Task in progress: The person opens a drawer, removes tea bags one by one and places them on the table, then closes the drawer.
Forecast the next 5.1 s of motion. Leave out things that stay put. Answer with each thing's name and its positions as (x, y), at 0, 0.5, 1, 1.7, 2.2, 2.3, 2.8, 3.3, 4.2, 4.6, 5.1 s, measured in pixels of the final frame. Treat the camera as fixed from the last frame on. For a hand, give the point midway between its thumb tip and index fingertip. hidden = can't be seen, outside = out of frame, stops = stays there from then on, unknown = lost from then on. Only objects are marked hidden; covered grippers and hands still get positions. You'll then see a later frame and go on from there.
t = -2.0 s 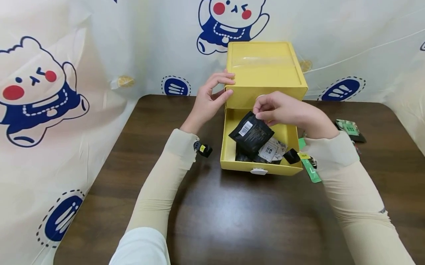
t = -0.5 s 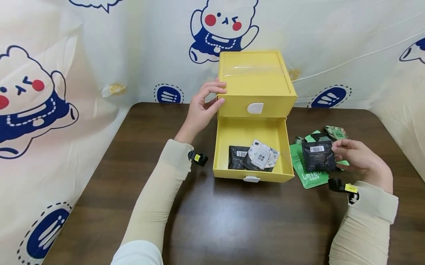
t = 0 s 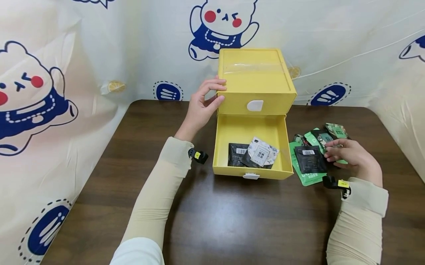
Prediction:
black tea bag with barcode: (239, 155) (239, 155) (239, 155) (239, 155) (239, 155) (239, 155) (237, 157) (237, 154) (242, 139) (265, 136) (303, 138)
right hand: (321, 148) (318, 133) (281, 116) (227, 135) (221, 142) (222, 143) (222, 144) (223, 139) (235, 116) (265, 113) (310, 118)

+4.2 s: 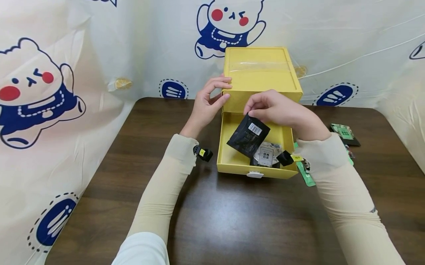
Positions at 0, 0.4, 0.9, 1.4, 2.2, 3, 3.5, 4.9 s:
black tea bag with barcode: (248, 135) (272, 133) (309, 135) (328, 148) (328, 156) (326, 159) stops
right hand: (242, 113) (271, 110) (316, 115) (338, 134) (336, 145) (341, 132) (317, 118) (246, 127)

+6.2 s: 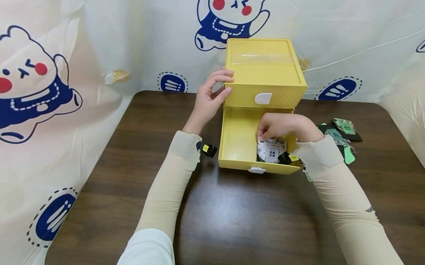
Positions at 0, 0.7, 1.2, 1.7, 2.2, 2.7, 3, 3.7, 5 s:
white and black patterned tea bag: (271, 151) (267, 144) (272, 136) (298, 126) (328, 129) (350, 140) (352, 148) (346, 161) (348, 166)
right hand: (254, 140) (254, 128) (264, 116) (297, 105) (332, 114) (358, 130) (361, 140) (357, 151) (310, 121)

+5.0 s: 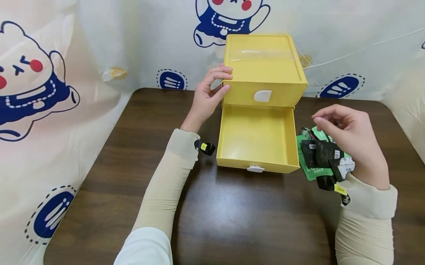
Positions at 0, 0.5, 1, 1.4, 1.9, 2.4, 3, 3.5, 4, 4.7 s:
yellow drawer with white handle: (258, 141) (258, 141) (257, 140) (258, 139) (259, 132) (258, 118) (257, 112) stops
right hand: (311, 120) (265, 151) (253, 173) (253, 172) (257, 154) (259, 122) (258, 115) (253, 132) (248, 137) (249, 146)

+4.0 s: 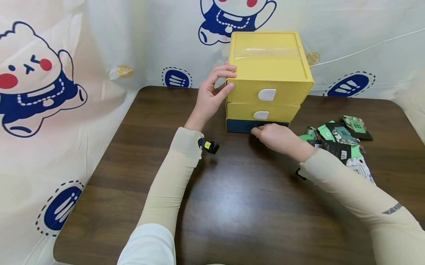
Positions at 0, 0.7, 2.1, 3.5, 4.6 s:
dark blue drawer with white pull tab: (256, 127) (258, 131) (259, 148) stops
right hand: (253, 136) (253, 145) (254, 180) (252, 133) (251, 144)

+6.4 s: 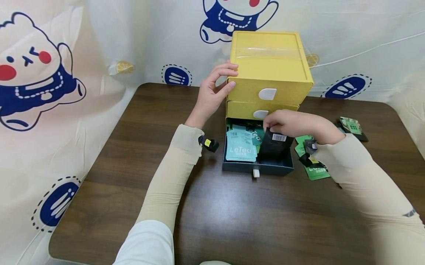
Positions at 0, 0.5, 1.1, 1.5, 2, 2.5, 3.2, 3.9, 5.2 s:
black tea bag with barcode: (275, 146) (282, 137) (300, 133) (317, 145) (318, 160) (307, 181) stops
right hand: (264, 131) (276, 121) (295, 118) (311, 129) (310, 141) (305, 130) (246, 127) (231, 138) (228, 155)

